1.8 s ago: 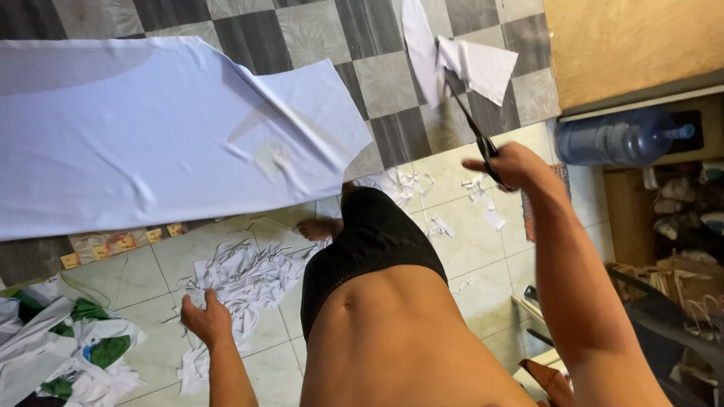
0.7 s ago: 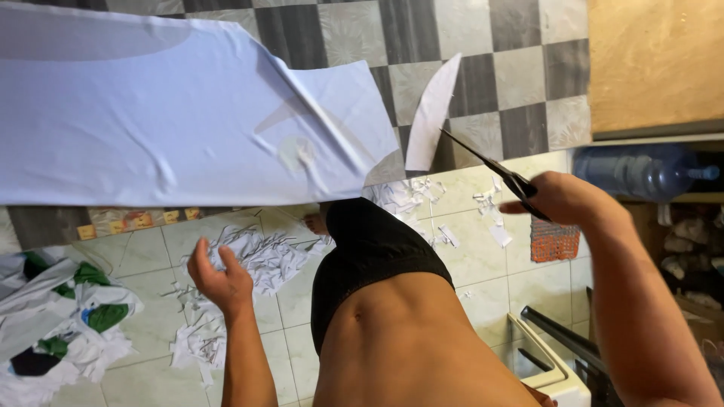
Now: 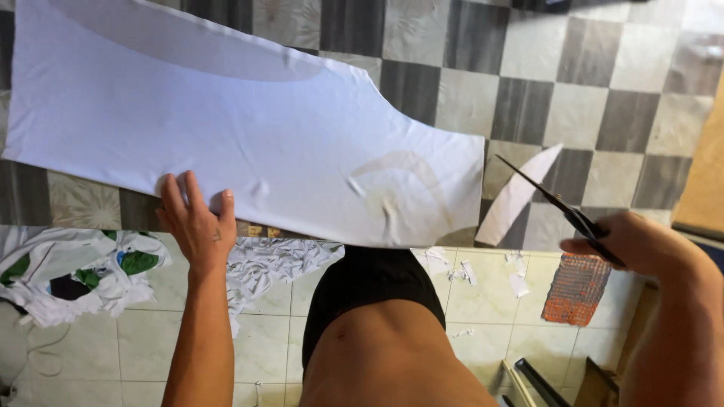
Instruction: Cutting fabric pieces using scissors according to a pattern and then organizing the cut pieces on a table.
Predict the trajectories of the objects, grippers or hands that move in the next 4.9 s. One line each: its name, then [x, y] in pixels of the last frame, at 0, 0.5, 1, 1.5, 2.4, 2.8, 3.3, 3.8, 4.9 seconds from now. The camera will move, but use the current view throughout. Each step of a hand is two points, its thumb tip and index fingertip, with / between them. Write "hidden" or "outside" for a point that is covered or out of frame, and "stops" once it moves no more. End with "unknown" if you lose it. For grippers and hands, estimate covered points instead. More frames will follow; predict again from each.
black tailor scissors: [561, 206] [457, 116] [432, 104] [456, 53] [338, 25] [336, 21] [346, 5] [371, 27] [450, 91]
large white fabric shirt panel: [243, 133] [209, 100] [207, 77] [224, 80] [224, 99] [243, 127] [255, 118] [252, 109] [229, 85]
left hand: [226, 193]/[190, 174] [200, 166]/[156, 159] [199, 163]/[157, 159] [199, 160]/[160, 156] [193, 181]/[153, 176] [189, 210]/[151, 208] [287, 171]/[254, 149] [357, 159]/[336, 121] [217, 153]/[171, 146]
right hand: [560, 248]/[611, 258] [483, 157]/[499, 146] [451, 146]/[476, 123] [469, 98]/[490, 84] [375, 67]/[381, 65] [372, 61]/[377, 60] [374, 52]/[378, 53] [375, 68]/[389, 63] [482, 123]/[494, 103]

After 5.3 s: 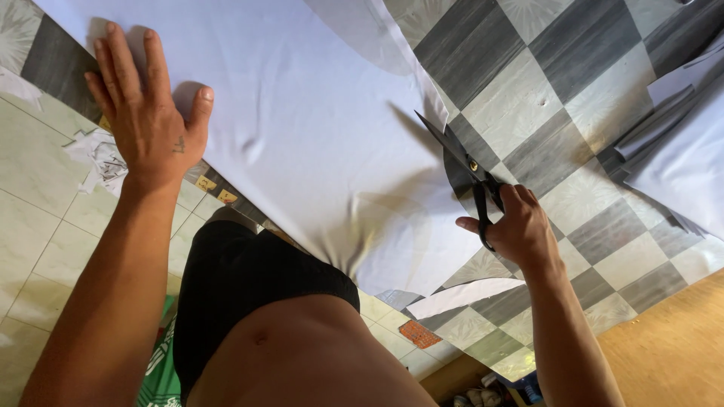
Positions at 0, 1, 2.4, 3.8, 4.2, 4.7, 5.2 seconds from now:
black tailor scissors: [473, 168] [472, 167] [457, 140] [436, 107] [430, 97] [421, 78] [414, 64]
right hand: [462, 224]/[492, 178] [467, 222]/[501, 216] [456, 203]/[481, 191] [440, 168]/[459, 169] [433, 158]/[457, 159] [421, 141]/[453, 146] [413, 128]/[442, 133]

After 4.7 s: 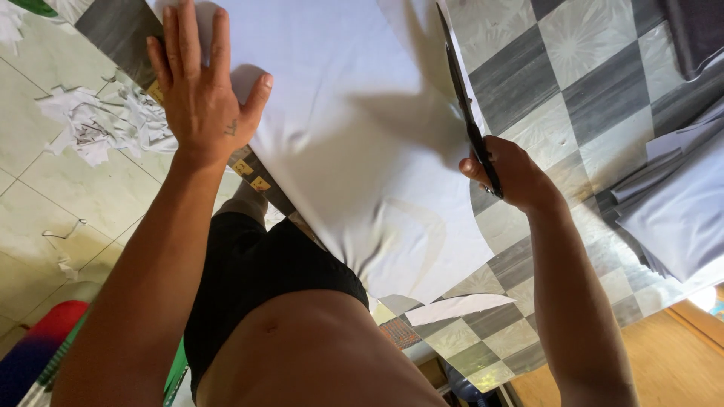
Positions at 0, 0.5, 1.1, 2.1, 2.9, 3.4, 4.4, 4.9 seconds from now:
black tailor scissors: [466, 104] [462, 90] [457, 75] [447, 41] [441, 16] [446, 11] [442, 7] outside
large white fabric shirt panel: [334, 70] [333, 69] [330, 63] [323, 61] [319, 59] stops
right hand: [458, 161]/[483, 170] [452, 148]/[476, 156] [446, 131]/[474, 145] [436, 104]/[453, 116] [429, 81]/[454, 98] [443, 83]/[455, 95] [422, 91]/[477, 97] [417, 72]/[465, 81]

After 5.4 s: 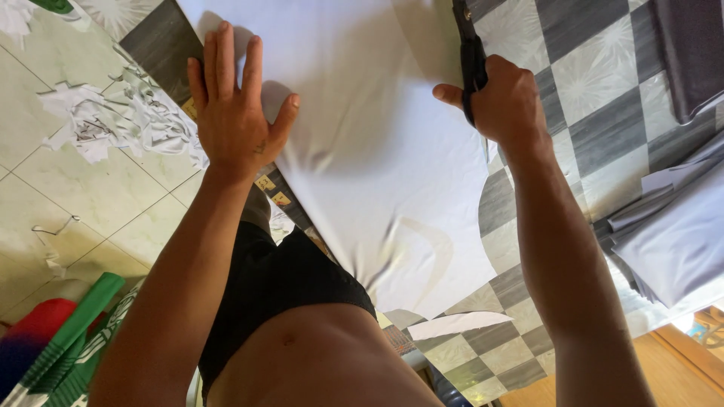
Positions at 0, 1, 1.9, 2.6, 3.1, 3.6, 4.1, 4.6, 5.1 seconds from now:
black tailor scissors: [463, 14] [463, 1] outside outside outside outside outside [548, 138] [570, 163]
large white fabric shirt panel: [351, 81] [346, 78] [345, 72] [337, 69] [332, 73] [323, 67] [329, 67] [345, 89] [339, 47]
left hand: [296, 94]/[257, 39] [295, 92]/[256, 40] [294, 91]/[255, 38] [293, 88]/[254, 37] [292, 88]/[253, 34] [290, 89]/[251, 34] [289, 88]/[251, 33] [285, 78]/[253, 11] outside
right hand: [434, 88]/[483, 93] [427, 55]/[483, 53] [423, 20]/outside outside outside outside/[478, 46] outside/[477, 35] [502, 166]/[522, 189] [527, 188]/[530, 205]

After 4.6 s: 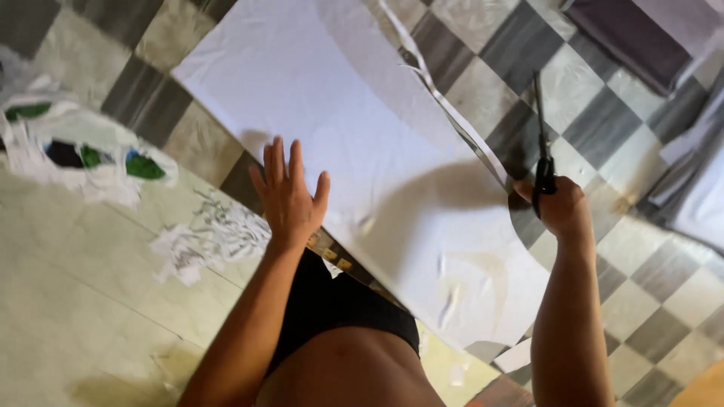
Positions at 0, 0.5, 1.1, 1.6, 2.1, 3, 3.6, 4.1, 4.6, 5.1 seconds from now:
black tailor scissors: [544, 149] [577, 163] stops
large white fabric shirt panel: [368, 170] [357, 147] [357, 147] [356, 173] [356, 163] [354, 155] [339, 151] [340, 144] [357, 179] [377, 206]
long thin white fabric strip: [436, 94] [436, 94] [540, 200] [466, 294] stops
left hand: [326, 175]/[297, 142] [268, 67]/[248, 16] [162, 68]/[147, 41] [148, 65]/[142, 67] [149, 75]/[148, 67] [183, 80]/[206, 63] unknown
right hand: [517, 183]/[544, 196] [551, 194]/[562, 207] [527, 284]/[524, 287] [441, 355]/[451, 357] [370, 185]/[382, 185] [177, 88]/[185, 95] [211, 113]/[212, 113] [144, 87]/[154, 95] [198, 160]/[201, 171] [368, 280]/[361, 279]

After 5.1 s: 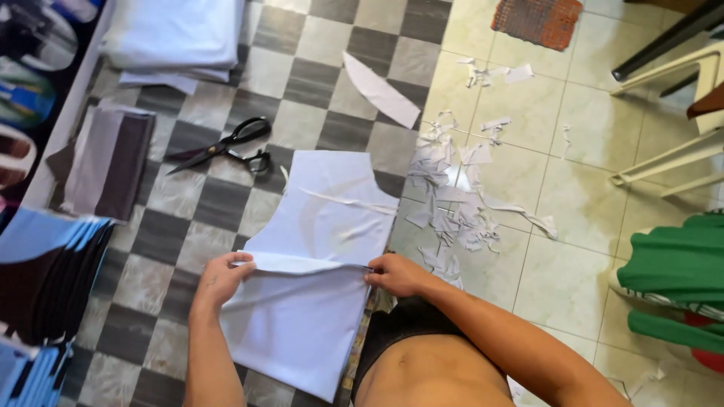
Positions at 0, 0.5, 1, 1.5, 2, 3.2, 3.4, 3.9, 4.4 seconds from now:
large white fabric shirt panel: [311, 288] [314, 263] [322, 251] [315, 248] [318, 246] [317, 277] [323, 269] [343, 258] [266, 129]
long thin white fabric strip: [343, 201] [381, 195] [416, 188] [437, 204] hidden hidden hidden hidden hidden
left hand: [254, 270]/[251, 261] [279, 181]/[281, 177] [300, 205]/[274, 185] [228, 305]/[212, 303] [232, 304]/[228, 300] [256, 301]/[235, 301] [263, 302]/[257, 299] [313, 300]/[312, 302] [212, 165]/[209, 165]
right hand: [367, 280]/[371, 285] [398, 212]/[398, 218] [404, 218]/[411, 187] [465, 215]/[480, 210] [333, 352]/[342, 343] [359, 327]/[371, 333] [371, 309]/[381, 308] [394, 252]/[390, 250] [302, 68]/[300, 68]

